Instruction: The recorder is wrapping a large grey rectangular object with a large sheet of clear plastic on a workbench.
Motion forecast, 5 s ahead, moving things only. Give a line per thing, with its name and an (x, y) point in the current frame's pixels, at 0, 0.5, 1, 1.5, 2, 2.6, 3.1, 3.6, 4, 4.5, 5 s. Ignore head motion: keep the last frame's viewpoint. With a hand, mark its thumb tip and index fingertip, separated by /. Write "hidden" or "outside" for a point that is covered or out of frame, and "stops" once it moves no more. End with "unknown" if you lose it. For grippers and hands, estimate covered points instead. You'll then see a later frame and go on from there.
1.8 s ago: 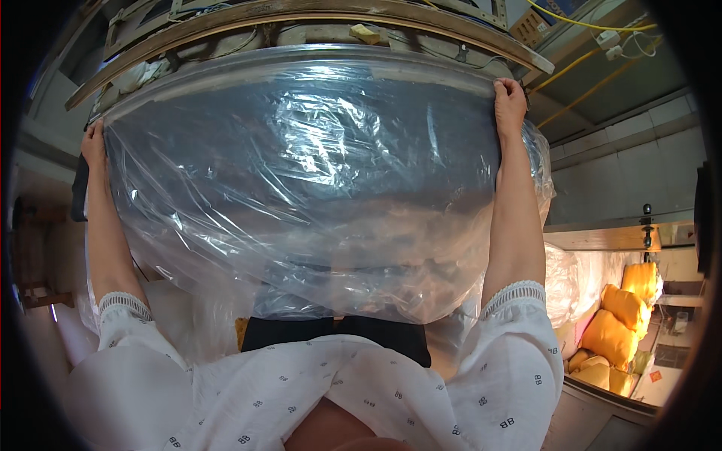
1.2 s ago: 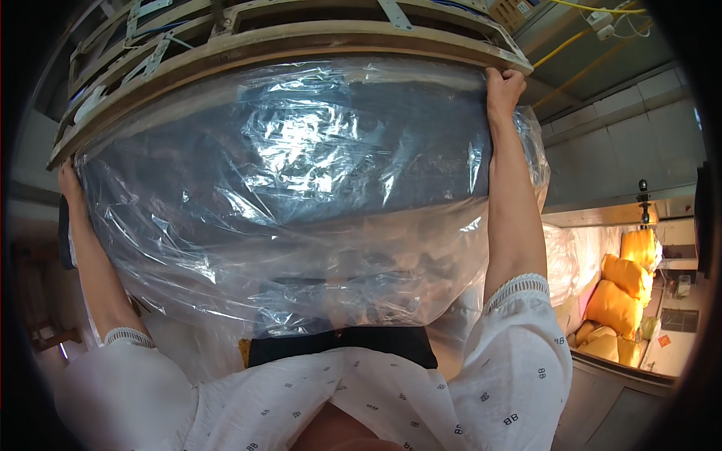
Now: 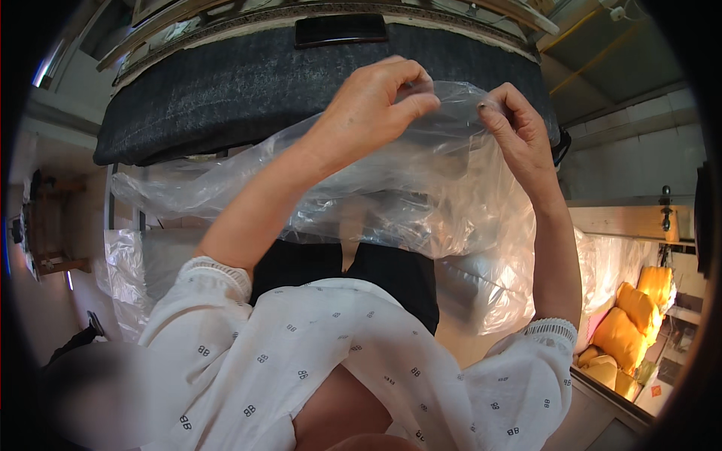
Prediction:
large clear plastic sheet: (378, 186) (352, 198) (323, 159) (314, 125) (307, 123) (325, 119) (304, 140) (327, 161) (344, 160) (314, 164) (334, 142)
left hand: (425, 103)/(422, 88) (97, 158)/(96, 156) (148, 103)/(143, 108) (161, 78)/(157, 83) (166, 71)/(162, 75) (176, 62)/(172, 65) (174, 59)/(170, 64) stops
right hand: (485, 109)/(491, 119) (513, 227)/(515, 226) (637, 105)/(636, 97) (542, 86)/(550, 78) (536, 86)/(547, 80) (543, 80)/(555, 86) (448, 92)/(460, 71) (464, 207)/(461, 199) (516, 181)/(507, 173) (400, 203)/(402, 188) (484, 256)/(482, 252)

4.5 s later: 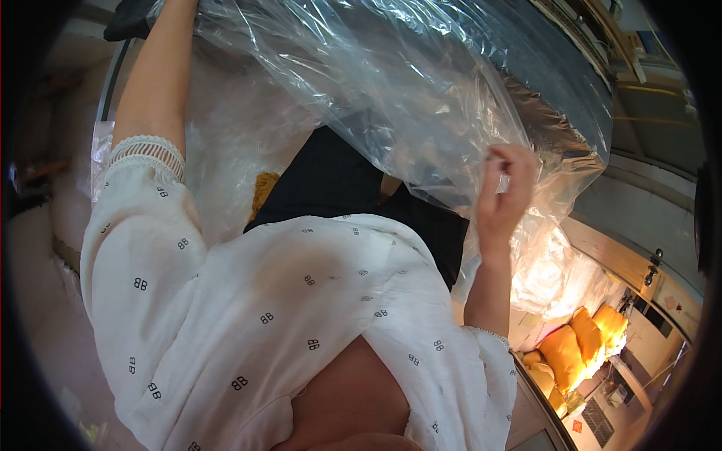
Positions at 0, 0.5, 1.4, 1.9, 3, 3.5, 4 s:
large clear plastic sheet: (400, 85) (430, 71) (445, 72) (447, 83) (444, 86) (425, 31) (417, 46)
left hand: outside outside outside (102, 14)/(100, 14) (75, 73)/(78, 72) unknown
right hand: (489, 163)/(496, 150) (515, 237)/(515, 232) (581, 111)/(597, 101) (593, 127)/(601, 121) (591, 96)/(591, 99) (640, 90)/(639, 89) (610, 78)/(608, 79)

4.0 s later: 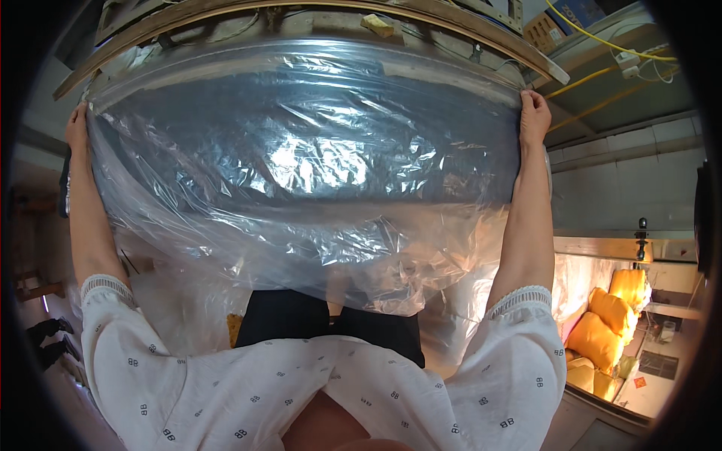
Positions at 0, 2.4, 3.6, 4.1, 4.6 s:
large clear plastic sheet: (310, 175) (431, 250) (378, 262) (367, 198) (310, 190)
left hand: (83, 102)/(83, 103) (455, 186)/(468, 177) (46, 170)/(47, 167) (62, 173)/(59, 175) (83, 136)/(85, 135)
right hand: (525, 92)/(524, 93) (461, 228)/(455, 190) (600, 218)/(601, 214) (529, 148)/(539, 132) (545, 142)/(542, 138)

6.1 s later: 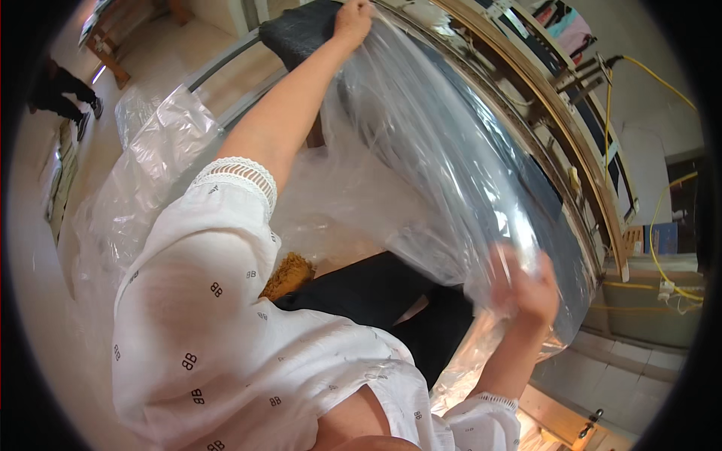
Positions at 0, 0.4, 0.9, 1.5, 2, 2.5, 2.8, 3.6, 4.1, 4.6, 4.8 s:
large clear plastic sheet: (446, 180) (490, 271) (476, 266) (464, 257) (456, 259) (448, 241) (454, 246) (457, 181) (455, 175) (458, 194) (475, 212)
left hand: (367, 5)/(365, 7) outside outside outside (244, 1)/outside outside (166, 18)/(170, 16) outside outside outside outside
right hand: (503, 259)/(491, 262) (560, 424)/(566, 413) (574, 333)/(590, 331) (579, 314)/(586, 310) (576, 311)/(581, 306) (562, 286)/(571, 273) (572, 269)/(576, 265) (600, 277)/(599, 277) (602, 278)/(603, 286) (607, 278)/(601, 278) (590, 299)/(593, 302)

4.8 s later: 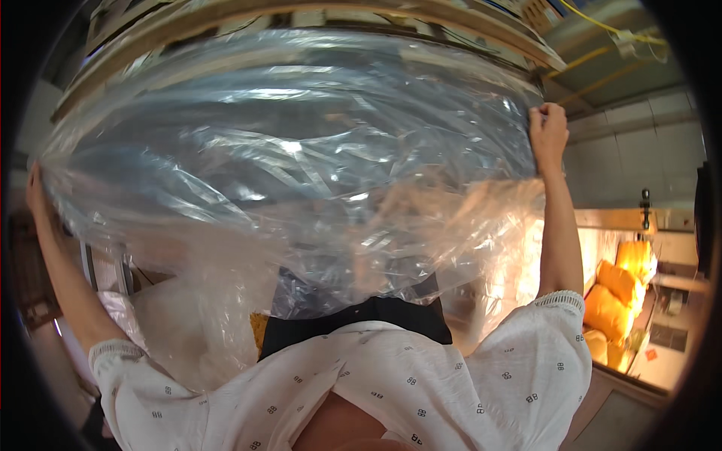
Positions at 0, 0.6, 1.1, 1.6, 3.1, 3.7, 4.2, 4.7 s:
large clear plastic sheet: (305, 175) (380, 190) (350, 216) (343, 224) (324, 166) (317, 185) (320, 203) (344, 267)
left hand: (34, 169)/(37, 166) (204, 135)/(194, 132) (79, 283)/(76, 281) (130, 322)/(128, 316) (88, 116)/(89, 118) (71, 192)/(71, 188) (411, 275)/(417, 250) (88, 297)/(71, 274)
right hand: (533, 106)/(539, 104) (522, 121)/(532, 108) (479, 141)/(487, 112) (484, 84)/(483, 81) (511, 58)/(512, 65) (473, 100)/(484, 96) (500, 119)/(502, 116) (528, 213)/(528, 195)

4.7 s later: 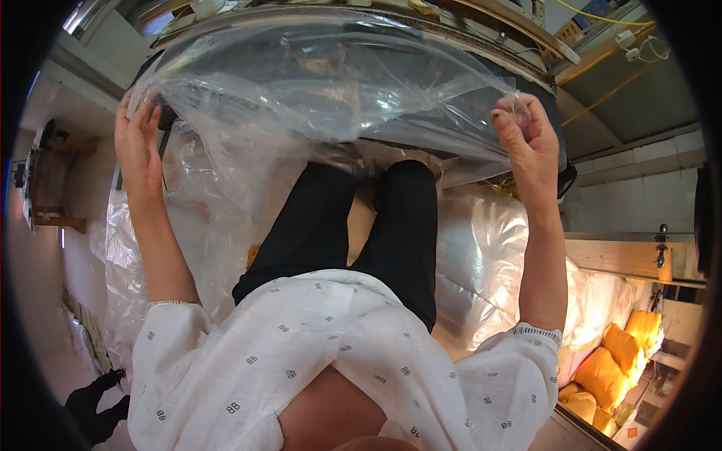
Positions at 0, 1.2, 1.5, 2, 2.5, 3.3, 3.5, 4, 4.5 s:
large clear plastic sheet: (327, 101) (381, 120) (366, 124) (353, 142) (341, 125) (322, 119) (334, 110) (373, 91) (373, 91)
second clear plastic sheet: hidden hidden hidden hidden hidden (470, 265) (490, 280) (518, 301) (521, 251)
left hand: (146, 99)/(143, 84) (157, 67)/(158, 69) (120, 91)/(117, 92) (119, 81)/(116, 81) (207, 41)/(192, 35) (202, 38)/(187, 34) (208, 36)/(193, 32) (350, 55)/(366, 19) (462, 165)/(464, 164)
right hand: (495, 119)/(498, 109) (644, 157)/(649, 160) (536, 113)/(554, 102) (538, 106)/(553, 102) (552, 158)/(552, 166) (491, 267)/(490, 264) (524, 303)/(526, 300) (531, 257)/(532, 252) (573, 277)/(578, 261)

